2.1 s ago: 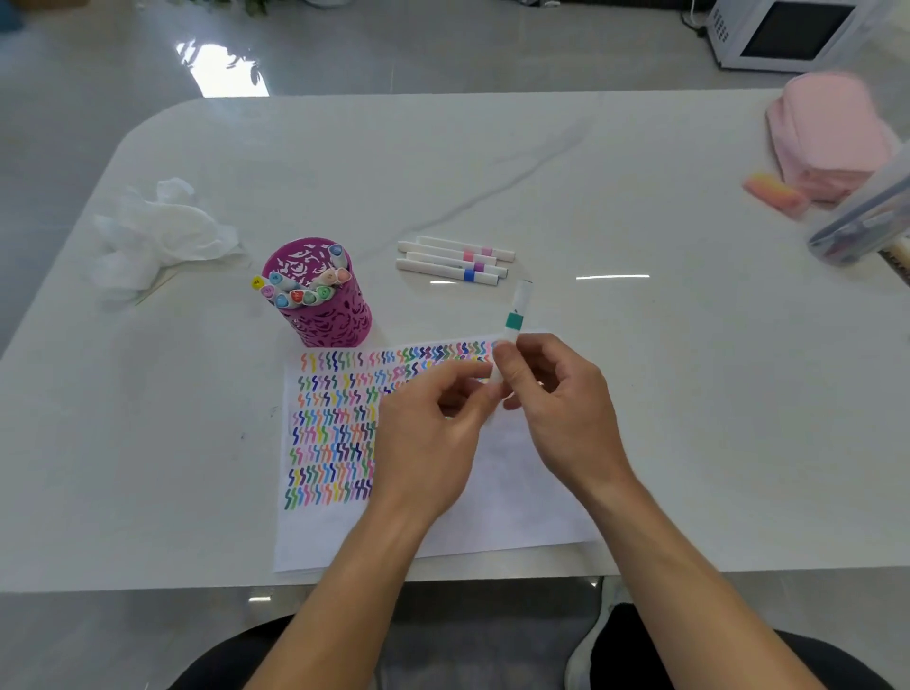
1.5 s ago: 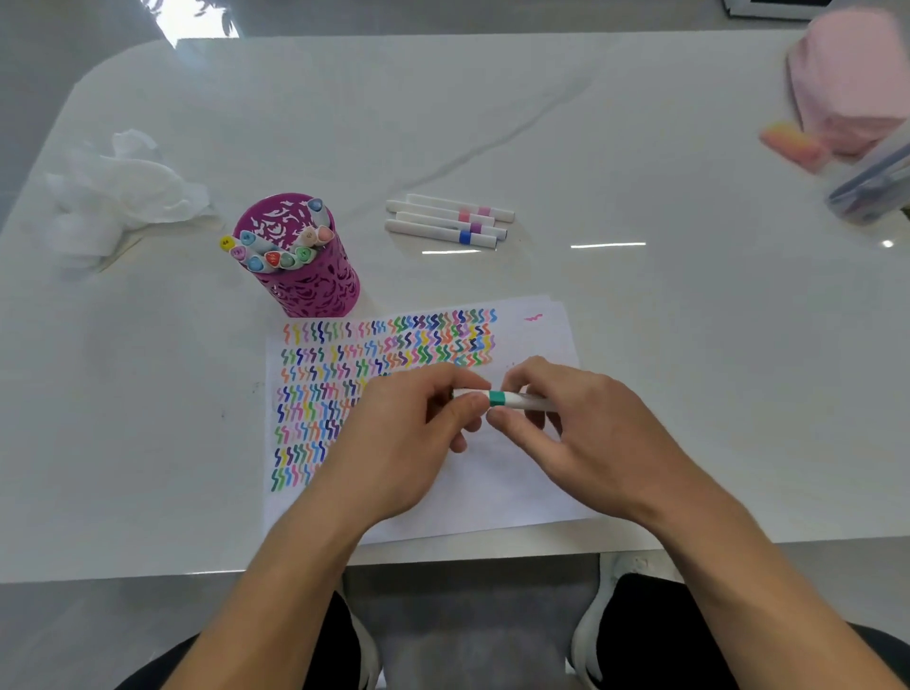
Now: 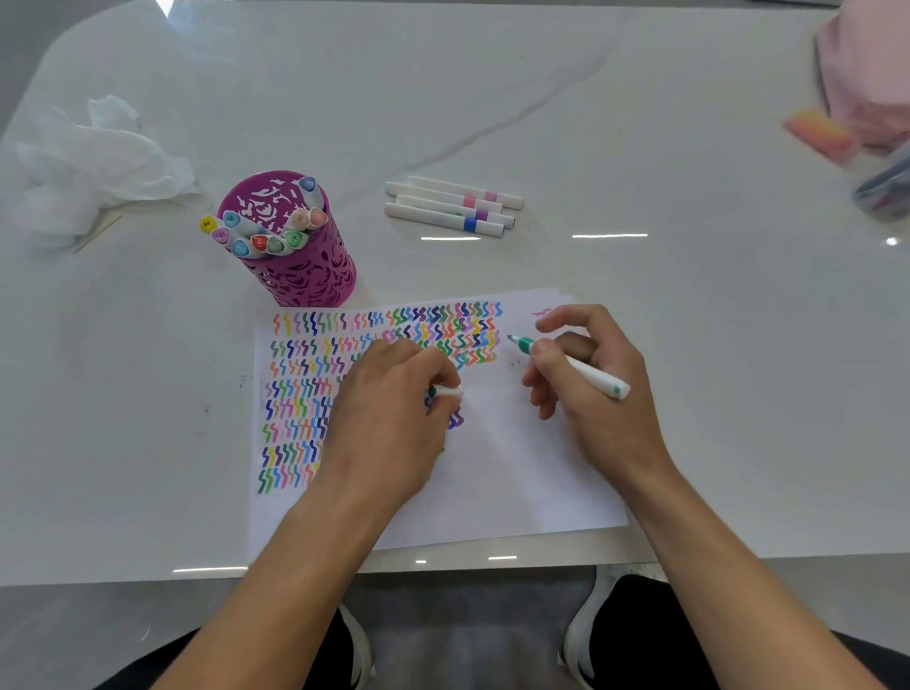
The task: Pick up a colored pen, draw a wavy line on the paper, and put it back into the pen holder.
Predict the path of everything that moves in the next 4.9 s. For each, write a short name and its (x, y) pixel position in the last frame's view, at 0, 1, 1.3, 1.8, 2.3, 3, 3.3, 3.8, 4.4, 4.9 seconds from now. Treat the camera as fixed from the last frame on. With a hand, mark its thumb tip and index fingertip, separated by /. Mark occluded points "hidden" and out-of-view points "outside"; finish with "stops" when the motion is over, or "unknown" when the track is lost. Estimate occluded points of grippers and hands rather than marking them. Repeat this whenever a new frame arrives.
white marker with green band: (572, 367) (561, 380) (574, 367) (569, 335) (542, 339) (533, 338) (456, 252) (222, 188) (260, 227) (271, 222)
left hand: (452, 391)/(450, 383) (449, 388)/(447, 386) (451, 383)/(452, 379) (442, 344)/(465, 340) (438, 346)/(473, 340) (442, 340)/(469, 333) (385, 273)/(387, 243) (176, 199)/(124, 164) (258, 230)/(243, 188) (267, 223)/(248, 186)
right hand: (540, 347)/(536, 339) (526, 366)/(541, 374) (537, 347)/(552, 342) (541, 323)/(533, 325) (520, 331)/(515, 334) (512, 333)/(498, 333) (517, 323)/(508, 309) (515, 327)/(511, 311) (515, 327)/(512, 312) (514, 332)/(508, 318)

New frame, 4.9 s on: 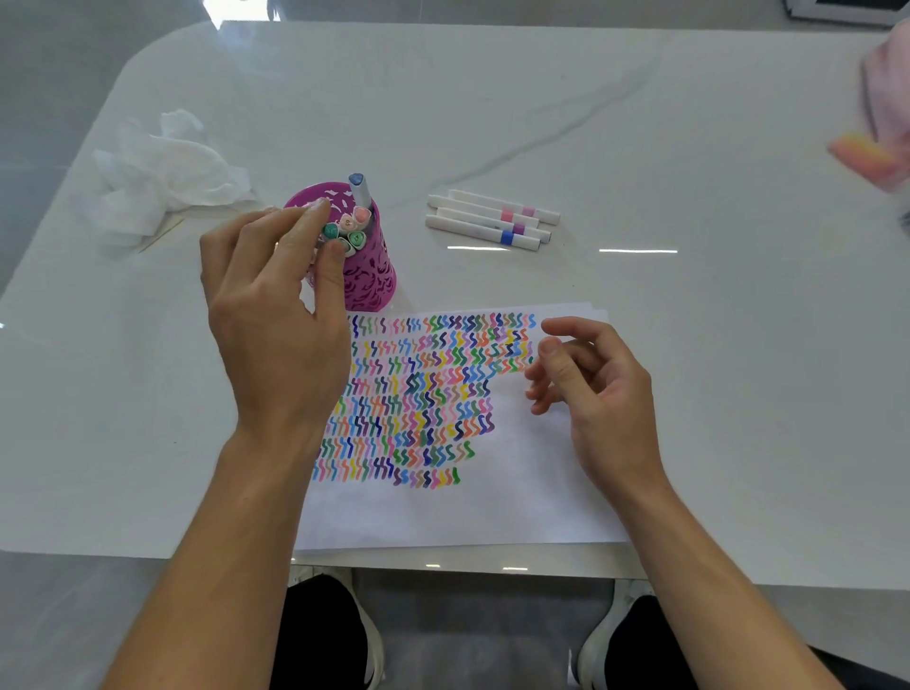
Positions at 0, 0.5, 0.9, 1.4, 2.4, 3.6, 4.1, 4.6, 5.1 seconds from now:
white marker with blue band: (483, 232) (483, 232) (483, 232) (483, 232) (493, 303) (547, 383) (554, 382) (568, 350) (549, 404)
left hand: (327, 234)/(311, 199) (460, 287)/(470, 273) (489, 304)/(502, 279) (485, 267)/(491, 218) (487, 297)/(499, 278) (495, 351)/(513, 358) (491, 340)/(505, 341) (461, 364)/(458, 357) (455, 376)/(452, 364)
right hand: (550, 345)/(544, 331) (559, 346)/(555, 333) (548, 369)/(544, 361) (547, 365)/(542, 356) (537, 345)/(535, 340) (512, 365)/(540, 390) (512, 362)/(560, 407) (559, 361)/(545, 330) (506, 389)/(528, 390)

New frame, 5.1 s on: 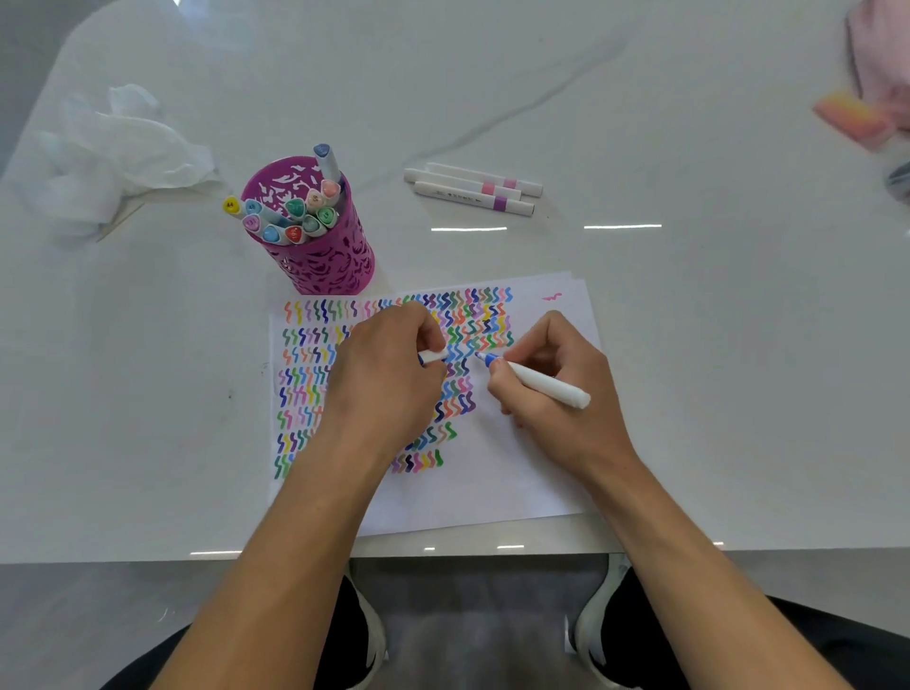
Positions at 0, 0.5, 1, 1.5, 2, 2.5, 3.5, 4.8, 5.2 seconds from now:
white marker with blue band: (537, 381) (532, 384) (548, 372) (584, 304) (550, 314) (552, 318) (278, 156) hidden (270, 204)
left hand: (440, 358)/(436, 344) (441, 356)/(436, 344) (440, 351)/(437, 341) (458, 317)/(469, 307) (459, 323)/(484, 314) (460, 324)/(485, 318) (222, 155)/(206, 131) (354, 204)/(348, 176) (466, 262)/(474, 240)
right hand: (492, 368)/(516, 368) (487, 372)/(511, 376) (499, 355)/(520, 355) (556, 291)/(546, 291) (526, 306)/(525, 314) (529, 312)/(521, 316) (547, 303)/(525, 307) (547, 307)/(526, 305) (545, 302)/(532, 298)

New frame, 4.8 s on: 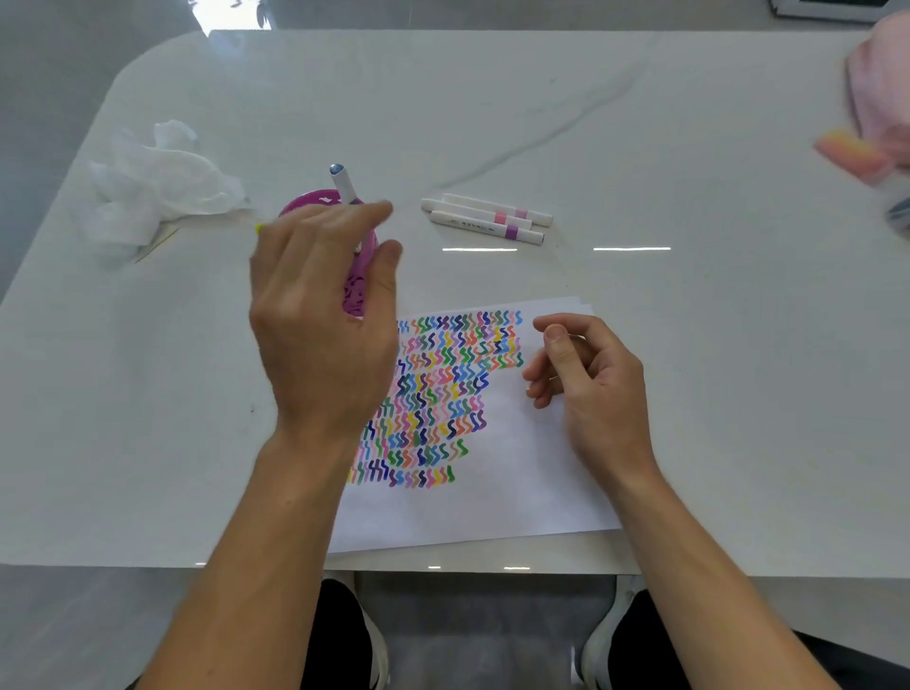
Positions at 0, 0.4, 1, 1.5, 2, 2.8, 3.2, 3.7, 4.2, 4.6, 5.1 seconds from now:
white marker with purple band: (486, 228) (486, 228) (486, 228) (480, 251) (489, 276) (533, 368) (538, 385) (555, 391) (560, 372) (552, 400) (548, 404)
left hand: (379, 239)/(374, 213) (479, 290)/(487, 270) (465, 256)/(484, 214) (474, 252)/(472, 242) (479, 279)/(480, 270) (520, 345)/(507, 379) (500, 349)/(504, 402) (492, 343)/(504, 396) (461, 358)/(468, 343) (465, 378)/(460, 363) (465, 375)/(457, 362)
right hand: (555, 333)/(535, 331) (553, 328)/(541, 324) (537, 334)/(527, 332) (535, 335)/(526, 337) (540, 329)/(532, 324) (522, 369)/(518, 361) (506, 373)/(508, 387) (502, 370)/(549, 403) (577, 367)/(543, 342) (511, 381)/(527, 377) (506, 385)/(533, 395)

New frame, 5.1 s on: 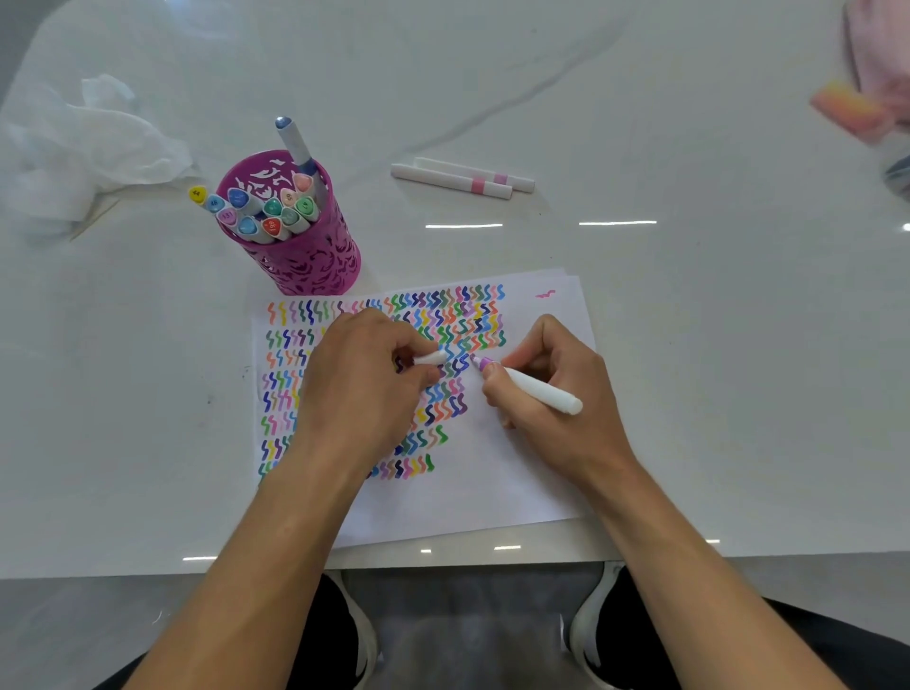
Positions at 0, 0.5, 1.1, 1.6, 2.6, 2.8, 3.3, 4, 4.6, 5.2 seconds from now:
white marker with purple band: (532, 386) (556, 366) (558, 317) (539, 320) (427, 250) (333, 204) (209, 182) (285, 211) stops
left hand: (442, 356)/(434, 342) (441, 354)/(433, 343) (453, 340)/(455, 319) (462, 336)/(468, 316) (385, 260)/(373, 233) (308, 211)/(278, 188) (164, 169)/(131, 116) (287, 203)/(274, 165) (420, 268)/(425, 228) (446, 214)/(452, 170)
right hand: (487, 366)/(516, 376) (508, 346)/(527, 344) (527, 314)/(513, 316) (513, 318)/(500, 321) (484, 335)/(505, 366) (492, 335)/(507, 365) (495, 332)/(508, 362) (499, 331)/(507, 352) (517, 320)/(521, 343) (531, 292)/(530, 310)

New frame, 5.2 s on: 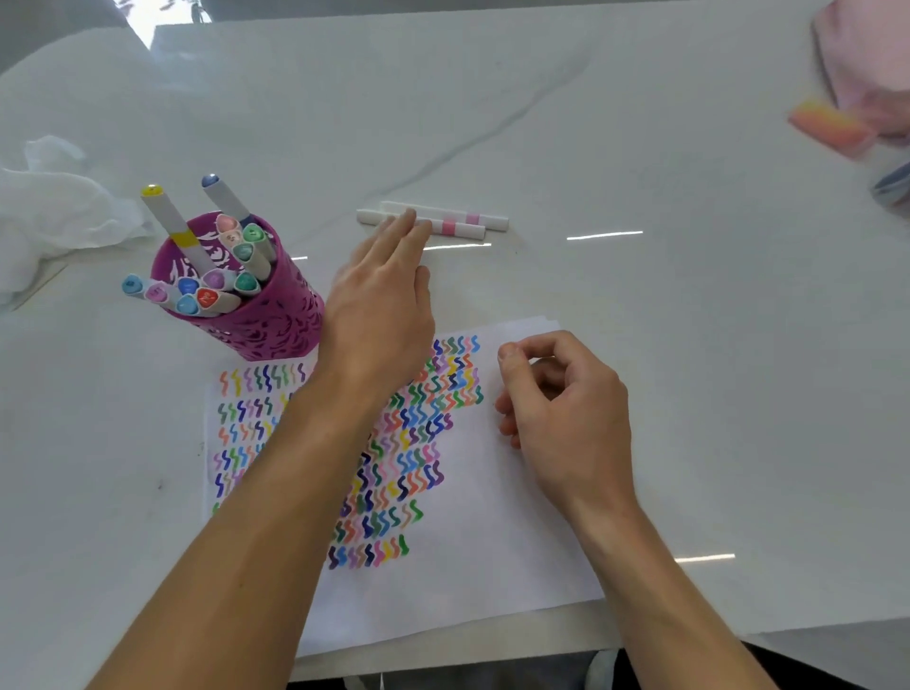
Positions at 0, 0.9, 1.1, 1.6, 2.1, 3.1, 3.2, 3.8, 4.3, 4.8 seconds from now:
white marker with pink band: (422, 225) (435, 278) (430, 290) (461, 400) (489, 420) (528, 387) (521, 426) (525, 450) stops
left hand: (414, 262)/(419, 215) (427, 279)/(425, 259) (419, 283)/(420, 268) (433, 390)/(451, 376) (440, 404)/(459, 415) (419, 399)/(423, 377) (420, 407)/(419, 389) (400, 418)/(401, 408) (394, 408)/(397, 401) (399, 405)/(399, 399)
right hand: (509, 345)/(508, 366) (500, 353)/(498, 370) (488, 362)/(487, 379) (467, 384)/(437, 381) (479, 429)/(484, 420) (546, 390)/(506, 398) (541, 408)/(490, 391) (474, 427)/(506, 439) (470, 424)/(500, 440) (471, 432)/(507, 449)

